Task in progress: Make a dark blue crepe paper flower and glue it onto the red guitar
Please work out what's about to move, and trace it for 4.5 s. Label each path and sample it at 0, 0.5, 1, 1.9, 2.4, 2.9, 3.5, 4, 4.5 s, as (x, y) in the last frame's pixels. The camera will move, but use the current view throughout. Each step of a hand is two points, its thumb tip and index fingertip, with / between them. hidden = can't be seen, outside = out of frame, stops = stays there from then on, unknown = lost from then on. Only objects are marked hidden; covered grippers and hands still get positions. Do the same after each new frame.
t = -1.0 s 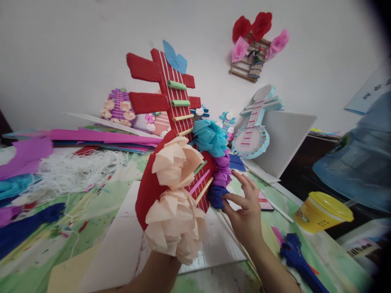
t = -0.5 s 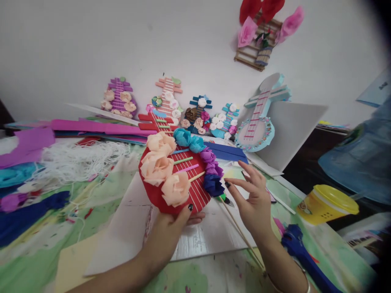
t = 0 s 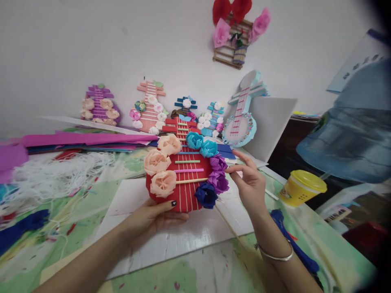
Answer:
red craft guitar with paper flowers: (185, 165) (189, 171) (190, 172) (181, 166) (176, 171) (177, 176) (175, 178) (169, 174) (174, 177)
left hand: (177, 203)/(181, 198) (170, 204)/(178, 197) (171, 205)/(178, 198) (166, 197)/(172, 192) (168, 192)/(177, 191) (172, 195)/(183, 199) (169, 194)/(181, 195) (154, 184)/(169, 185) (172, 208)/(183, 218)
right hand: (232, 171)/(226, 171) (225, 194)/(208, 190) (220, 190)/(211, 195) (221, 189)/(217, 184) (211, 191)/(207, 182) (205, 190)/(200, 189) (204, 197)/(196, 180) (203, 189)/(207, 168) (211, 183)/(207, 181)

